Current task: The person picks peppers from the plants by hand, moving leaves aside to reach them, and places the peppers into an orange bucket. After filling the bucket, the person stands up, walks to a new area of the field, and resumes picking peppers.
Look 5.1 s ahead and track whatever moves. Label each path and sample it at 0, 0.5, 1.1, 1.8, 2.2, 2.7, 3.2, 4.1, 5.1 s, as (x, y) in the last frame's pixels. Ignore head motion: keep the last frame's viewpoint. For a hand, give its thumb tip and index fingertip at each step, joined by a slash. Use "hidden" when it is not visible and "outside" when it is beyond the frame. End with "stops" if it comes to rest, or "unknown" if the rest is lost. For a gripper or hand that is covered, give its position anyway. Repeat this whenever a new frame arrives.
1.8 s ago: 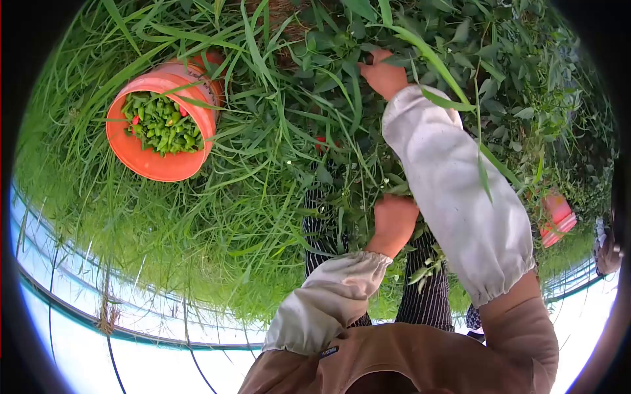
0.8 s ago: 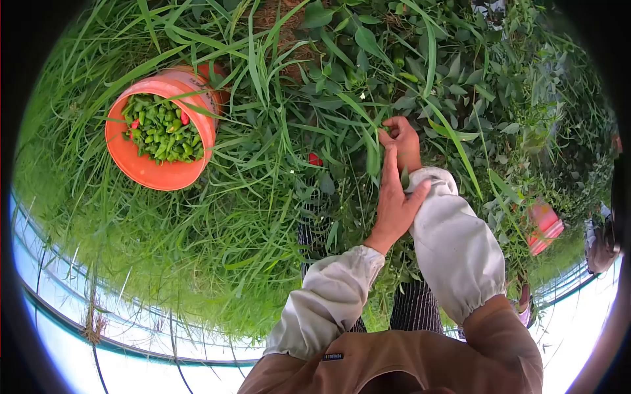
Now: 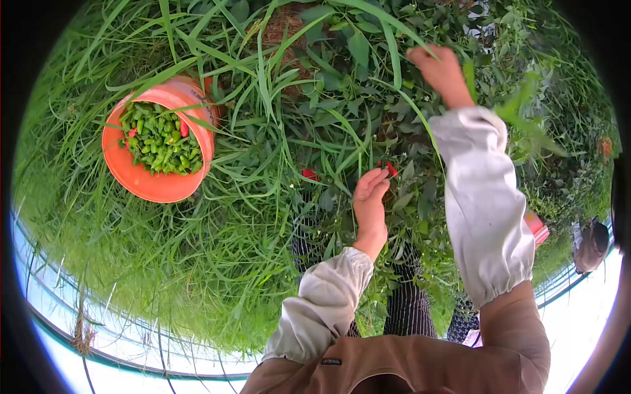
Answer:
green pepper: (397, 95) (397, 95) (338, 94) (395, 124) (154, 199) hidden hidden hidden hidden
green pepper: hidden hidden hidden hidden hidden hidden (392, 104) (168, 171) hidden
left hand: (384, 181)/(379, 170) (357, 163)/(355, 151) (277, 148)/(293, 137) (305, 143)/(313, 136) (313, 147)/(327, 143) (314, 154)/(315, 151) (344, 141)/(349, 128) (357, 158)/(365, 157) (337, 164)/(341, 158)
right hand: (408, 53)/(414, 54) (361, 105)/(361, 115) (356, 99)/(352, 75) (382, 96)/(377, 110) (182, 193)/(188, 176) (340, 100)/(339, 89) (384, 113)/(385, 95) (251, 149)/(237, 134) (448, 67)/(445, 57)

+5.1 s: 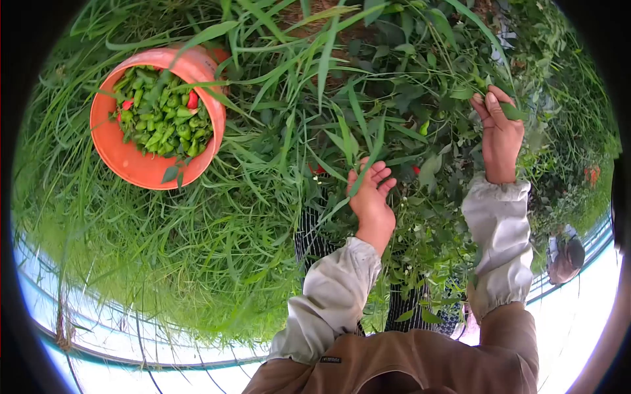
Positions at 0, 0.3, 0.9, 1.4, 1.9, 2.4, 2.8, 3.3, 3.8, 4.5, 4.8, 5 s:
leafy pepper branch: hidden hidden hidden (459, 140) (343, 144) (320, 136) (319, 136) (341, 134) (342, 135) (353, 134) (331, 133) (347, 130)
left hand: (367, 165)/(369, 160) (373, 160)/(373, 159) (394, 150)/(418, 135) (388, 144)/(381, 129) (317, 136)/(335, 130) (295, 133)/(300, 126) (293, 128)/(300, 125) (312, 124)/(312, 124) (317, 125)/(322, 125) (326, 123)/(328, 120) (315, 137)/(312, 132) (323, 125)/(312, 125)
right hand: (491, 97)/(489, 86) (491, 100)/(489, 89) (411, 119)/(412, 119) (445, 122)/(444, 119) (347, 165)/(344, 159) (414, 118)/(409, 109) (322, 121)/(334, 84) (389, 121)/(383, 115) (389, 95)/(387, 100) (420, 79)/(416, 78) (414, 72)/(415, 72) (409, 70)/(412, 70)

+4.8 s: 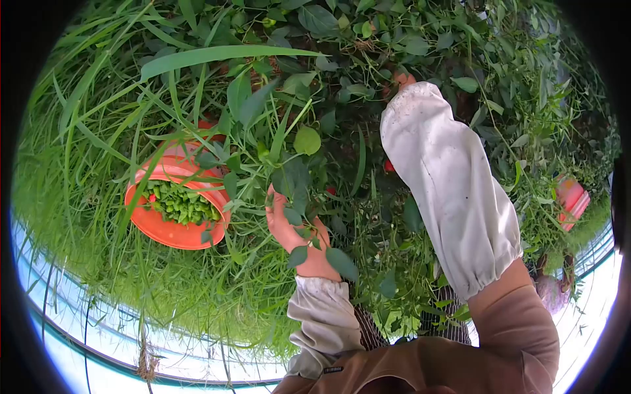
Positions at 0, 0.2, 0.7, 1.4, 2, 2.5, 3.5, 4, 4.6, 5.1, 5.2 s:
leafy pepper branch: hidden hidden hidden hidden hidden hidden hidden hidden (405, 77) (350, 123) (350, 125)
left hand: (277, 194)/(279, 187) (269, 189)/(268, 186) (319, 188)/(292, 177) (315, 182)/(270, 172) (403, 162)/(385, 145) (402, 160)/(384, 142) (371, 159)/(358, 142) (337, 159)/(332, 150) (380, 150)/(382, 134) (340, 153)/(332, 146) (341, 153)/(332, 146)
right hand: (379, 62)/(384, 60) (373, 64)/(380, 60) (389, 80)/(390, 80) outside (386, 15)/(386, 12) (378, 26)/(379, 23) (397, 103)/(391, 79) (179, 289)/(178, 250) (413, 125)/(418, 109) (407, 176)/(405, 162) (432, 125)/(430, 114)

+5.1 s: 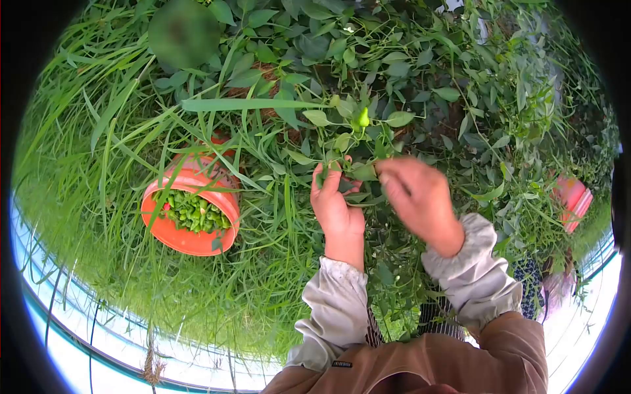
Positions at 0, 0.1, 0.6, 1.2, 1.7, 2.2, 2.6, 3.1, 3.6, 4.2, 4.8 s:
green pepper: hidden hidden hidden hidden hidden hidden hidden (476, 107) (501, 122) (523, 163) (523, 153)
leafy pepper branch: (345, 138) (345, 139) (351, 151) (347, 135) (356, 132) (394, 111) (394, 111) (394, 111) (394, 111) hidden hidden
left hand: (332, 165)/(326, 159) (333, 165)/(327, 159) (336, 166)/(324, 162) (345, 166)/(330, 160) (366, 160)/(325, 146) (428, 164)/(420, 147) (434, 163)/(428, 150) (441, 161)/(433, 148) (452, 161)/(445, 144) (472, 166)/(464, 145) (470, 161)/(462, 143)
right hand: (388, 181)/(384, 168) (407, 135)/(403, 125) (380, 185)/(379, 179) (234, 269)/(230, 238) (512, 112)/(513, 111) (474, 105)/(462, 115) (481, 108)/(477, 111) (478, 112)/(474, 102) (495, 118)/(499, 113) (531, 151)/(525, 151) (531, 143)/(526, 141)

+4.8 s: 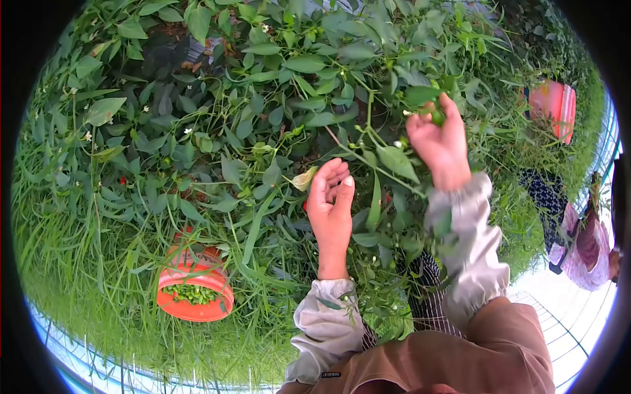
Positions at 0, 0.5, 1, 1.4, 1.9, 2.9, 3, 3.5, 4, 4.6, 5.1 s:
green pepper: (438, 115) (422, 219) hidden hidden hidden hidden hidden hidden hidden hidden hidden
green pepper: hidden (411, 187) (410, 232) (396, 269) hidden hidden hidden hidden hidden hidden hidden
left hand: (350, 180)/(338, 162) (397, 210)/(404, 177) (398, 222)/(415, 198) (410, 253)/(426, 249) (373, 245)/(379, 238) (302, 227)/(277, 213) (307, 227)/(287, 213) (320, 237)/(308, 220) (333, 224)/(326, 204) (324, 212)/(316, 197) (311, 206)/(308, 193)
right hand: (444, 95)/(434, 98) (422, 202)/(403, 197) (425, 215)/(405, 227) (410, 253)/(399, 270) (366, 278)/(379, 278) (187, 339)/(186, 315) (180, 325)/(171, 306) (369, 89)/(375, 77) (335, 134)/(349, 105) (325, 21)/(329, 17) (295, 56)/(307, 48)

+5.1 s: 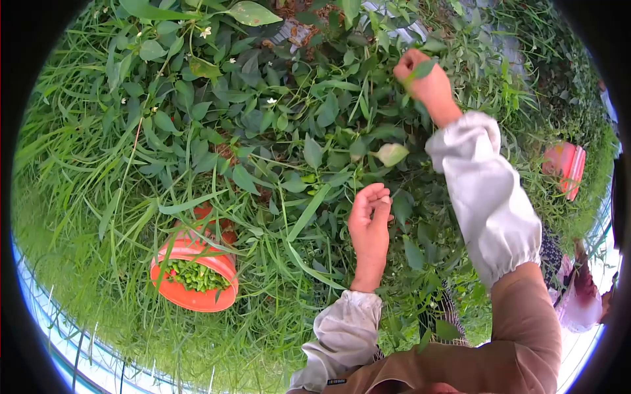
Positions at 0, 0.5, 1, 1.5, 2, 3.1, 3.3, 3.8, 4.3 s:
green pepper: hidden hidden hidden hidden hidden (345, 173) (357, 162) hidden hidden
left hand: (386, 198)/(381, 187) (374, 181)/(390, 181) (356, 196)/(372, 199) (377, 195)/(386, 204) (376, 200)/(375, 196) (316, 208)/(319, 200) (321, 207)/(319, 202) stops
right hand: (397, 69)/(404, 67) (391, 225)/(385, 212) (505, 236)/(498, 230) (438, 142)/(426, 132) (362, 135)/(359, 130) (345, 191)/(349, 163) (353, 176)/(360, 159) (418, 245)/(405, 243) (324, 187)/(335, 172)

